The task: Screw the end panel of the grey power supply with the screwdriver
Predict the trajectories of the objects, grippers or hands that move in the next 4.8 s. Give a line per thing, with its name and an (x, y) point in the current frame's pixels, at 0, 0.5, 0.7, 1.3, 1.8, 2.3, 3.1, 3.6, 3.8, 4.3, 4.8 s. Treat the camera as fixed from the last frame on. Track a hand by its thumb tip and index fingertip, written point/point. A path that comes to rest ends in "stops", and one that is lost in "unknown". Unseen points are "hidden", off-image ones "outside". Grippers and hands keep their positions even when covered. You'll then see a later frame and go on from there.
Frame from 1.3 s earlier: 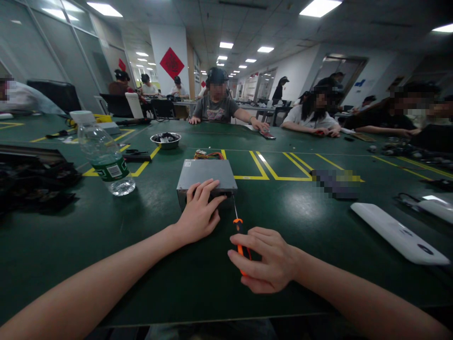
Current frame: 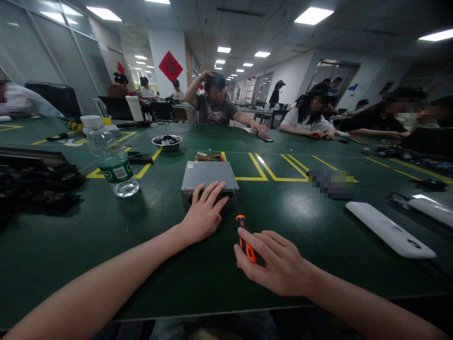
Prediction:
orange and black screwdriver: (243, 230) (253, 225) (257, 224) (253, 225) (251, 227) (251, 225) (256, 225) (256, 222) (251, 224) (250, 225) (237, 228)
left hand: (217, 211)/(228, 199) (220, 213)/(228, 198) (221, 214)/(228, 198) (222, 215)/(231, 200) (223, 214)/(236, 198) (225, 214)/(235, 197) (225, 214)/(235, 196) (226, 214)/(235, 197) (227, 214)/(235, 197) (215, 207)/(224, 194) (213, 203)/(221, 184)
right hand: (244, 257)/(233, 251) (260, 242)/(254, 227) (257, 239)/(261, 226) (257, 241)/(249, 224) (254, 244)/(251, 227) (253, 242)/(252, 224) (258, 238)/(259, 225) (260, 238)/(259, 225) (255, 241)/(252, 225) (255, 248)/(253, 231) (241, 247)/(236, 232)

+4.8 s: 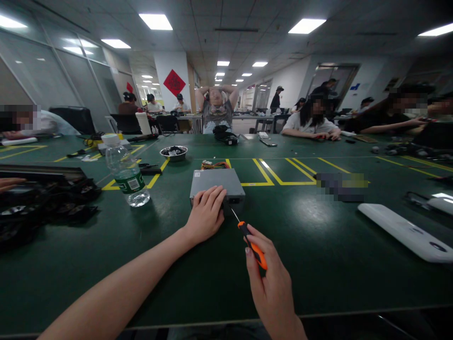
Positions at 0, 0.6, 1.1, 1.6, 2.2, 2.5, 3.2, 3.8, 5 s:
left hand: (221, 210)/(227, 191) (221, 209)/(227, 192) (221, 210)/(227, 192) (222, 207)/(228, 192) (220, 206)/(228, 195) (222, 206)/(228, 194) (222, 206)/(228, 194) (222, 206)/(227, 194) (231, 210)/(234, 211)
right hand: (251, 252)/(246, 237) (239, 253)/(234, 235) (245, 252)/(231, 239) (246, 260)/(240, 256) (248, 256)/(239, 251) (247, 248)/(241, 245) (243, 249)/(232, 251) (246, 244)/(236, 246) (244, 259)/(232, 257)

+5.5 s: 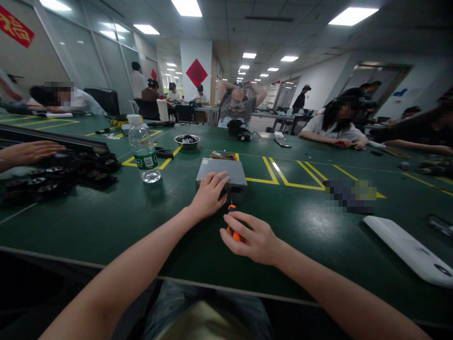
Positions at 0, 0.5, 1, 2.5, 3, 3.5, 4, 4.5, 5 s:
orange and black screwdriver: (232, 216) (237, 215) (233, 217) (232, 220) (233, 221) (231, 221) (234, 221) (247, 223) (245, 223)
right hand: (230, 235)/(222, 236) (233, 229)/(235, 230) (231, 238)/(223, 233) (223, 228)/(233, 220) (225, 228)/(234, 224) (231, 218)/(230, 223) (234, 216)/(233, 220) (245, 222)/(247, 224) (246, 222)/(246, 222)

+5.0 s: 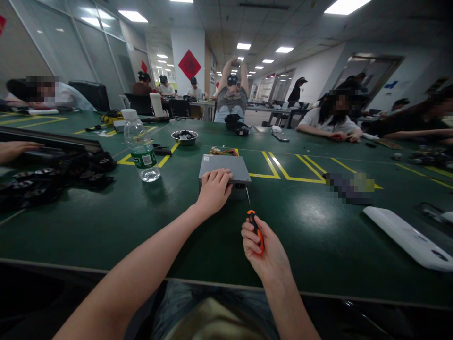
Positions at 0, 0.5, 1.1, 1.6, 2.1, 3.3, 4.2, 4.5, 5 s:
orange and black screwdriver: (253, 220) (253, 219) (256, 218) (253, 218) (266, 212) (261, 211) (257, 212) (265, 210) (262, 212)
left hand: (231, 185)/(233, 178) (230, 185)/(233, 178) (231, 187)/(233, 177) (234, 197)/(242, 185) (235, 202)/(247, 190) stops
right hand: (253, 219)/(253, 219) (253, 221)/(251, 217) (256, 219)/(254, 214) (253, 226)/(253, 216) (268, 224)/(273, 208) (261, 222)/(260, 208) (256, 226)/(260, 211) (268, 221)/(270, 213) (263, 224)/(263, 213)

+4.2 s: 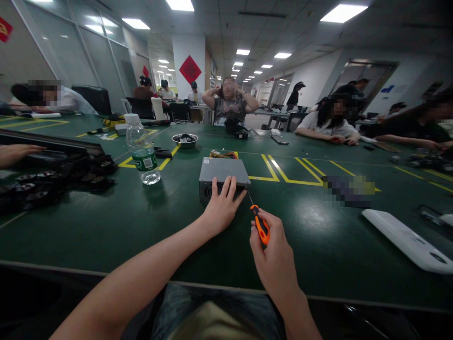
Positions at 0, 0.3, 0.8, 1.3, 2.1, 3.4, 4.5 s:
orange and black screwdriver: (256, 214) (264, 213) (261, 215) (262, 213) (261, 212) (251, 214) (247, 215)
left hand: (237, 206)/(246, 191) (237, 207)/(247, 191) (237, 207)/(246, 191) (237, 206)/(246, 191) (237, 206)/(246, 190) (223, 191)/(231, 182) (226, 193)/(233, 179)
right hand: (255, 228)/(259, 213) (266, 224)/(269, 216) (262, 226)/(262, 216) (260, 226)/(263, 214) (262, 226)/(262, 213) (255, 229)/(257, 218) (248, 231)/(250, 218)

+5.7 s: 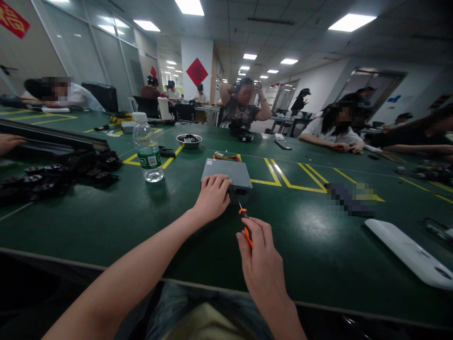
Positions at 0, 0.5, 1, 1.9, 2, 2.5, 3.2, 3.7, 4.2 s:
right hand: (241, 233)/(241, 220) (246, 234)/(245, 220) (247, 233)/(248, 216) (240, 239)/(238, 220) (237, 242)/(231, 221) (242, 238)/(238, 224) (244, 236)/(245, 222) (246, 235)/(247, 222) (238, 225)/(238, 226)

